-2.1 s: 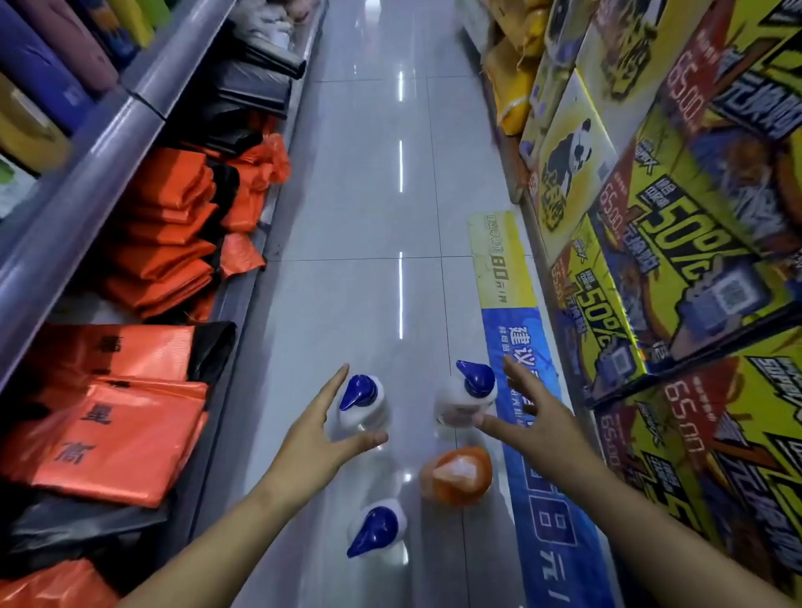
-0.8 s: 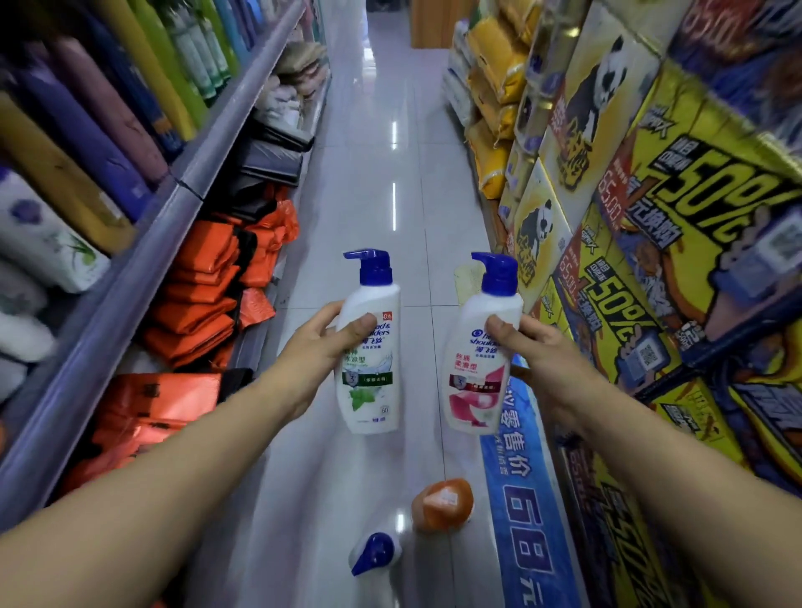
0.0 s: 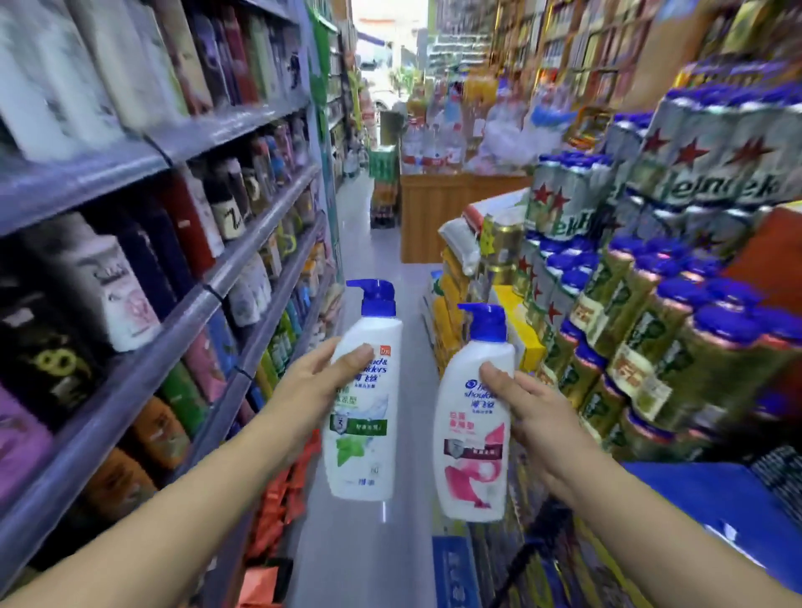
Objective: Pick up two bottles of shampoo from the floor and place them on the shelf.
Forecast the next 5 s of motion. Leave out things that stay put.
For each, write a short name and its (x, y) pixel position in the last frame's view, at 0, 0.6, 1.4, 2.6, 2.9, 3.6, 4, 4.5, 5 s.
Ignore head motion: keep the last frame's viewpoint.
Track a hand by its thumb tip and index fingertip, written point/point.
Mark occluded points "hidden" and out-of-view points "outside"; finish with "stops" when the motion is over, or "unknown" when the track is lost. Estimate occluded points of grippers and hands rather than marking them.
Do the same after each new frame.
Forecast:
white pump shampoo bottle with green mint label: (363, 399) (194, 150) outside hidden hidden outside outside outside outside
white pump shampoo bottle with pink label: (475, 420) (641, 106) outside outside outside outside outside outside outside
left hand: (375, 357)/(376, 351) outside/(227, 26) unknown
right hand: (483, 378)/(470, 381) outside/(599, 12) outside outside outside outside outside outside outside

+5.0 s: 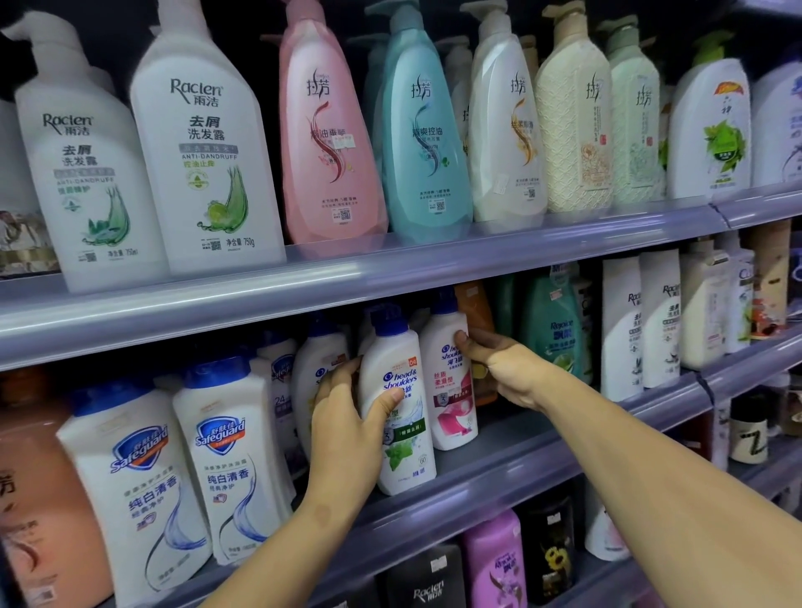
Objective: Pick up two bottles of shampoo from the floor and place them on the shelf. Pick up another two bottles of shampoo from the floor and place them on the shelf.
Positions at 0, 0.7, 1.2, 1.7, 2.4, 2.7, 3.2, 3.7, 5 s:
left hand: (395, 382)/(358, 354) (397, 395)/(362, 381) unknown

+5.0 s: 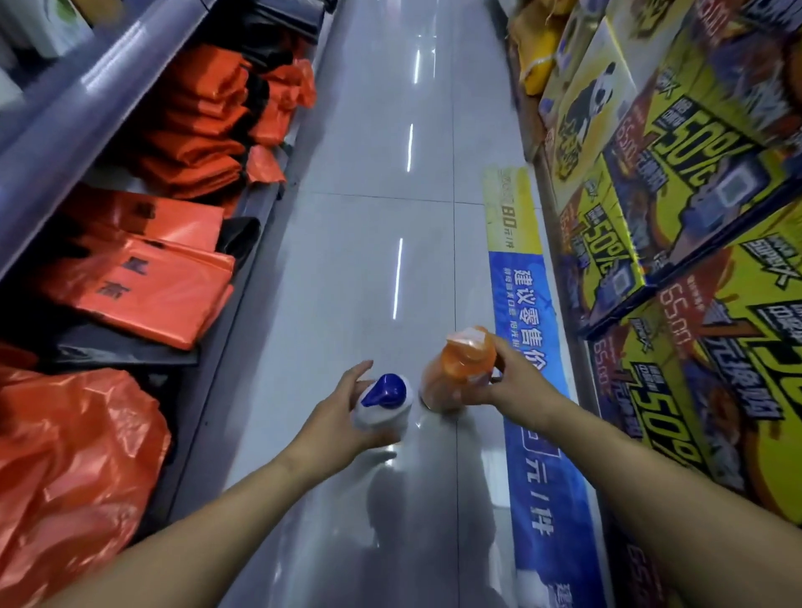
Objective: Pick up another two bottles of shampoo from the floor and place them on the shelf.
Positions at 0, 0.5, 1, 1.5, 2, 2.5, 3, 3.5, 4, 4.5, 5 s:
white pump shampoo bottle with yellow lemon label: (382, 407) (376, 404) outside hidden hidden hidden hidden hidden hidden hidden hidden
orange Rejoice pump shampoo bottle: (457, 371) (470, 385) outside hidden hidden hidden hidden hidden hidden hidden hidden
left hand: (406, 433)/(378, 360) (388, 391)/(374, 356) outside unknown
right hand: (456, 400)/(460, 341) (470, 376)/(473, 355) outside/(570, 68) unknown

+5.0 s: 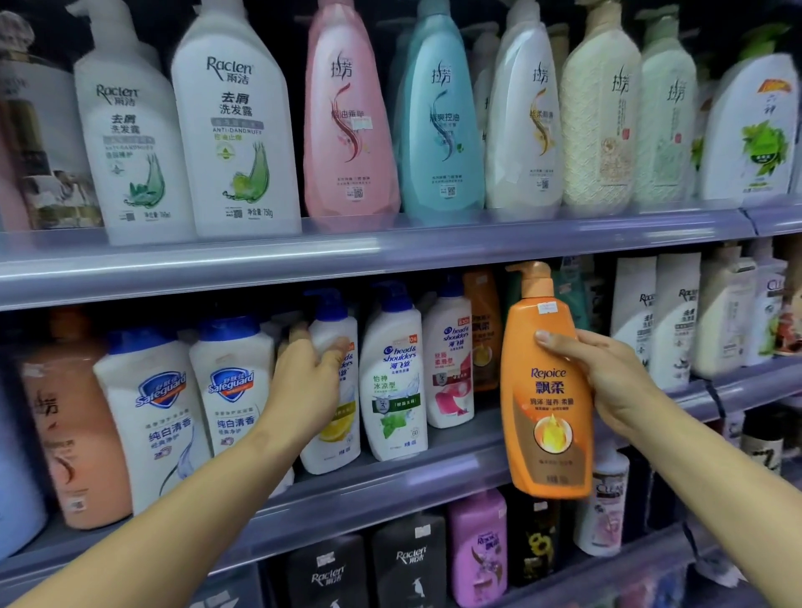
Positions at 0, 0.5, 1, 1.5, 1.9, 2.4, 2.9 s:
orange Rejoice pump shampoo bottle: (546, 389) (533, 350) (517, 342) (509, 344) stops
left hand: (342, 336)/(314, 325) (332, 333)/(301, 309) (330, 335)/(304, 312) (330, 336)/(304, 313) (328, 337)/(302, 312) (330, 336)/(301, 312) (345, 362)/(313, 316)
right hand: (539, 339)/(533, 334) (536, 293)/(533, 293) (519, 290)/(514, 287) (515, 307)/(508, 289) (513, 299)/(512, 289) (520, 307)/(516, 288) (531, 317)/(528, 294)

